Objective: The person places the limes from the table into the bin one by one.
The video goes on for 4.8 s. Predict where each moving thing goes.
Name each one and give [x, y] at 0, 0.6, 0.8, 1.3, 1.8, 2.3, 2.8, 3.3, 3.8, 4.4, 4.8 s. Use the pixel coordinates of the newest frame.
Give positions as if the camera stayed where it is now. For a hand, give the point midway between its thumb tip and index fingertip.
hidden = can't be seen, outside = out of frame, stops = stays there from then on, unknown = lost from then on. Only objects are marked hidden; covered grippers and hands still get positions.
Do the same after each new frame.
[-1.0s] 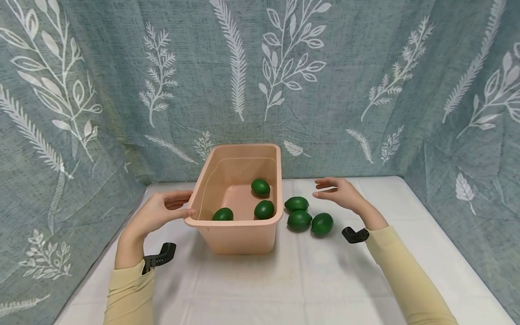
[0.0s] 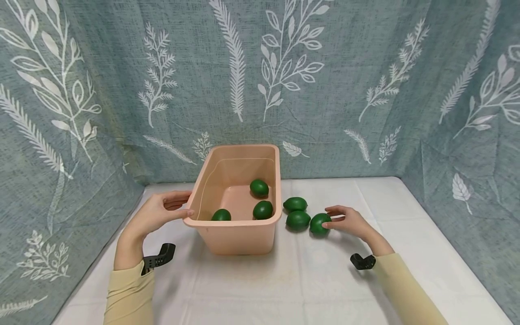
green lime: [320, 224] [319, 225] [319, 224] [323, 222] [325, 209] [313, 191] [298, 174] [282, 163] [263, 159] [246, 215] [246, 215]
right hand: [312, 214] [306, 217] [307, 217] [310, 215] [313, 202] [302, 186] [286, 169] [271, 158] [253, 155] [235, 155] [252, 156]

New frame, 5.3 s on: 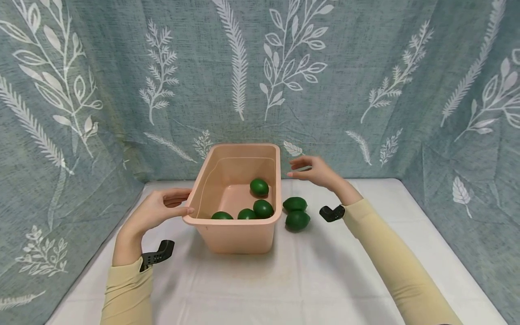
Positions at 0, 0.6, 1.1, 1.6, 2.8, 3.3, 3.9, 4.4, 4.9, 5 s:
green lime: [297, 220] [297, 220] [297, 220] [297, 220] [299, 220] [304, 201] [294, 172] [279, 159] [262, 156] [258, 157]
right hand: [277, 168] [289, 189] [292, 205] [290, 215] [289, 215] [294, 197] [286, 169] [272, 156] [254, 153] [251, 153]

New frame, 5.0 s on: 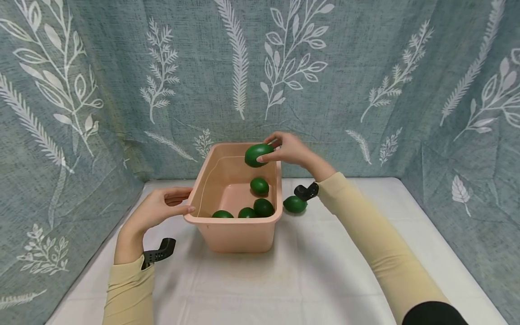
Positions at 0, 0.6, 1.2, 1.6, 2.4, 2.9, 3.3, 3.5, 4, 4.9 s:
green lime: [259, 155] [231, 184] stops
green lime: [295, 205] [295, 205] [295, 205] [295, 205] [294, 205] [296, 205] [302, 198] [304, 191] [304, 174] [277, 154]
right hand: [252, 152] [264, 154] [286, 172] [289, 185] [283, 200] [285, 199] [290, 193] [292, 187] [292, 170] [267, 151]

